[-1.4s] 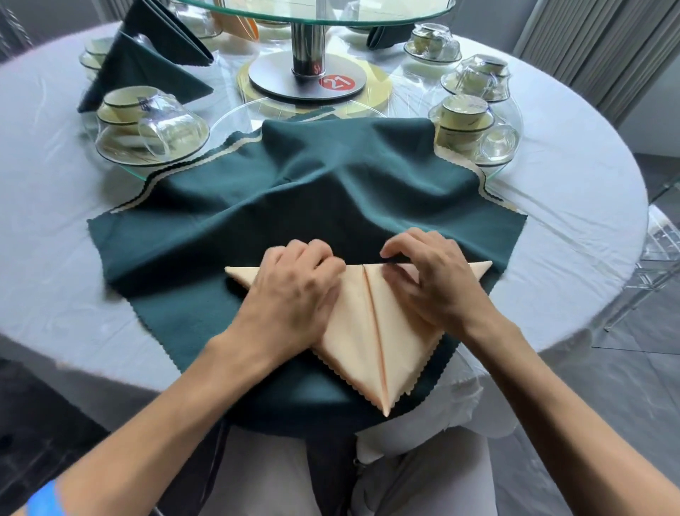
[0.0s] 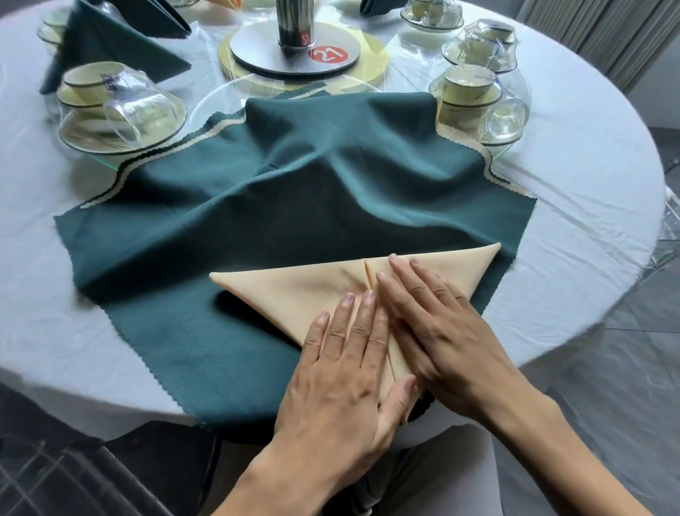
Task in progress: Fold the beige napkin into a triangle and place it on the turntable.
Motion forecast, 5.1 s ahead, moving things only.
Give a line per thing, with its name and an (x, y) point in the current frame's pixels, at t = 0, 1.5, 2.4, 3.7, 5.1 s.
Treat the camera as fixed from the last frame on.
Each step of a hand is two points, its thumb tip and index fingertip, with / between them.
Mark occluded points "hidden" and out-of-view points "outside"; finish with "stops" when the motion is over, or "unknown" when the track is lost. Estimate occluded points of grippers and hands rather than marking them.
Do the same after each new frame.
beige folded napkin: (356, 298) (383, 300) (392, 369) (368, 318) (420, 333)
left hand: (397, 373)/(372, 312) (347, 290)/(388, 263) (362, 359)/(400, 291) (328, 321)/(319, 283) (359, 334)/(369, 296)
right hand: (390, 320)/(381, 273) (375, 377)/(368, 322) (433, 339)/(401, 301) (405, 317)/(412, 285) (454, 299)/(432, 305)

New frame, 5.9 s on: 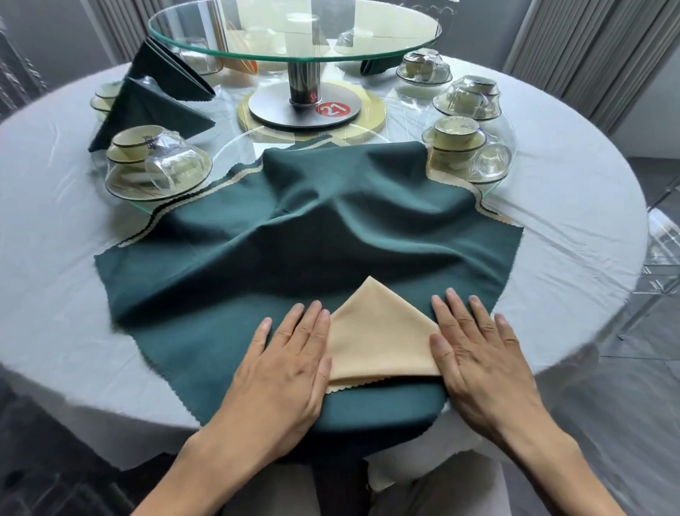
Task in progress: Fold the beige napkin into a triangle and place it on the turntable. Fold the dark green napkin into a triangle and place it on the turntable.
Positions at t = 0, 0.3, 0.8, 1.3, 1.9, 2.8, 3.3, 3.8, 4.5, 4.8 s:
beige folded napkin: (377, 340) (387, 341) (395, 259) (391, 208) (449, 184) (247, 148) (193, 113) (199, 187) (221, 168) (212, 145)
dark green napkin: (308, 261) (308, 261) (308, 261) (308, 261) (306, 258) (334, 343) (324, 341) stops
stack of beige and green napkins: (448, 179) (448, 179) (448, 179) (448, 179) (435, 179) (377, 287) (357, 268) stops
left hand: (323, 355)/(320, 317) (349, 341)/(353, 314) (322, 215)/(329, 200) (300, 133)/(267, 157) (287, 141)/(301, 116) (280, 291)/(270, 254) (252, 214)/(255, 175) (181, 158)/(204, 161) (254, 237)/(245, 201) (230, 211)/(235, 205)
right hand: (446, 338)/(444, 289) (422, 335)/(425, 326) (409, 292)/(396, 296) (406, 282)/(391, 282) (451, 263)/(446, 254) (327, 175)/(318, 169) (255, 167)/(241, 113) (251, 214)/(251, 196) (259, 218)/(277, 227) (260, 211)/(273, 222)

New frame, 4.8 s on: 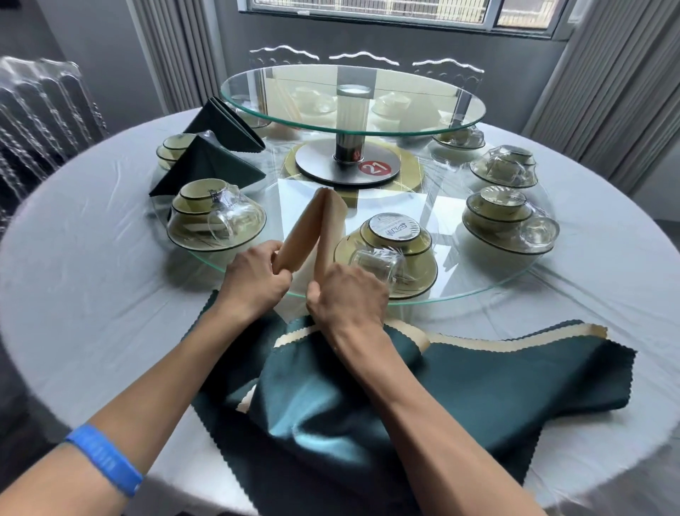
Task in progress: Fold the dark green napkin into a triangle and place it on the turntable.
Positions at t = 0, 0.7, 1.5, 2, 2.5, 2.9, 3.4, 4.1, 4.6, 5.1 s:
beige folded napkin: (317, 232) (228, 175) stops
dark green napkin: (367, 420) (367, 420) (367, 420) (367, 420) (372, 416) (377, 419) (384, 417) (413, 455) (409, 367) (373, 319)
stack of beige and green napkins: (416, 338) (416, 338) (416, 338) (416, 338) (415, 338) (453, 357) (443, 347) (504, 409) (531, 262) (403, 195)
left hand: (289, 270)/(291, 262) (269, 286)/(270, 263) (386, 318)/(390, 308) (343, 303)/(349, 279) (284, 295)/(301, 273) (302, 295)/(300, 321) (315, 374)/(324, 305) (372, 386)/(419, 374) (340, 325)/(337, 321) (321, 250)/(321, 230)
right hand: (320, 273)/(330, 283) (404, 277)/(417, 301) (437, 301)/(447, 288) (424, 356)/(414, 341) (407, 384)/(430, 373) (439, 403)/(461, 415) (447, 382)/(473, 386) (477, 388)/(461, 359) (526, 262)/(509, 230) (435, 190)/(439, 163)

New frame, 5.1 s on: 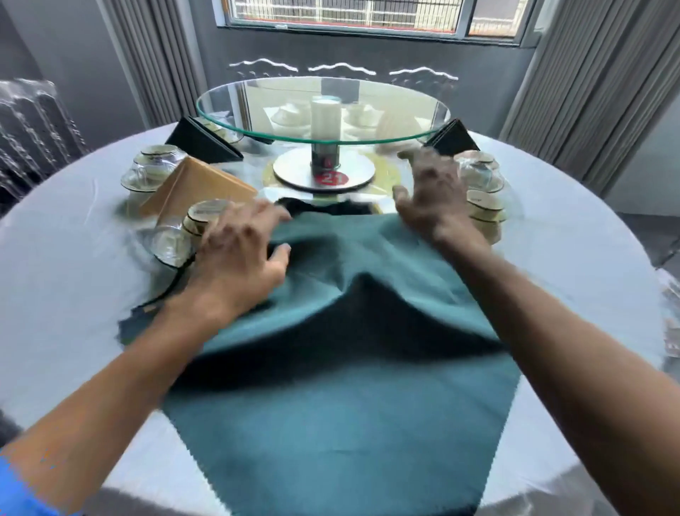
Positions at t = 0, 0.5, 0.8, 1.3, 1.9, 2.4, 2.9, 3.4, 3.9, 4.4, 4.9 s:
dark green napkin: (345, 325) (336, 356) (338, 365) (347, 350) (363, 398) (362, 363) (358, 359) (361, 356) (354, 342) stops
stack of beige and green napkins: (367, 204) (261, 274) stops
left hand: (289, 260)/(290, 241) outside/(307, 510) (309, 495)/(300, 498) (302, 377)/(295, 391) (328, 410)/(319, 365) (305, 278)/(288, 302) (313, 277)/(305, 270) (306, 267)/(307, 266) (380, 410)/(378, 381) (379, 423)/(365, 377) (385, 427)/(369, 381)
right hand: (400, 198)/(403, 172) (407, 460)/(390, 412) (411, 507)/(393, 429) (492, 439)/(463, 430) (443, 383)/(455, 379) (456, 304)/(459, 319) (448, 295)/(450, 308) (441, 286)/(450, 276) (433, 277)/(441, 271) (469, 433)/(469, 391) (413, 425)/(424, 384)

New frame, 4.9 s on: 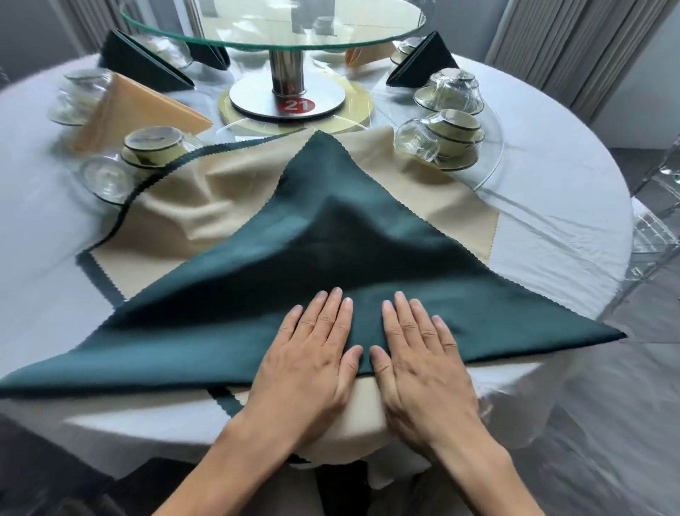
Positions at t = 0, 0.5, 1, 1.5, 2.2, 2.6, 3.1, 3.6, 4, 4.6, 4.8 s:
dark green napkin: (324, 271) (323, 280) (321, 283) (305, 297) (340, 321) (334, 317) (323, 326) (320, 320) (320, 314) stops
left hand: (352, 349)/(338, 308) (73, 397)/(89, 333) (16, 373)/(31, 359) (84, 183)/(99, 176) (256, 226)/(248, 213) (242, 243)/(239, 219) (182, 361)/(184, 309) (174, 336)/(160, 344) (184, 340)/(170, 346) (195, 342)/(171, 321) (325, 441)/(305, 386)
right hand: (379, 345)/(392, 307) (380, 347)/(394, 309) (373, 352)/(385, 311) (277, 406)/(273, 385) (307, 403)/(294, 368) (299, 400)/(300, 353) (297, 409)/(300, 354) (295, 412)/(295, 360) (289, 382)/(281, 347) (301, 387)/(290, 330) (302, 383)/(292, 330)

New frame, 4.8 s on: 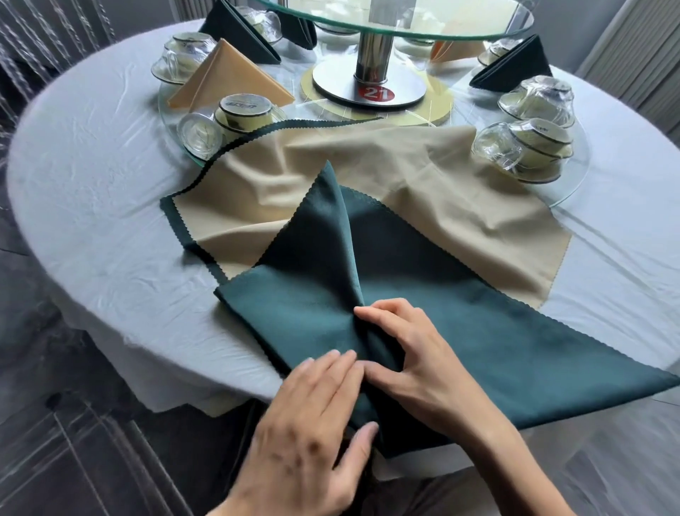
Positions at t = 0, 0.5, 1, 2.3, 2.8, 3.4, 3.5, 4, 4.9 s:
dark green napkin: (382, 298) (380, 312) (370, 322) (337, 289) (336, 290) (338, 306) (338, 305) (337, 298) (402, 360)
left hand: (367, 420)/(355, 365) (358, 434)/(386, 377) (313, 404)/(328, 383) (327, 419)/(363, 380) (325, 419)/(360, 375) (309, 437)/(353, 394) (295, 427)/(352, 385) (310, 404)/(358, 366) (408, 280)/(411, 290)
right hand: (353, 361)/(350, 310) (534, 423)/(496, 356) (622, 284)/(595, 276) (368, 172)/(376, 172) (374, 192)/(379, 165) (437, 336)/(435, 284) (420, 370)/(416, 305) (402, 378)/(372, 325) (475, 322)/(455, 309)

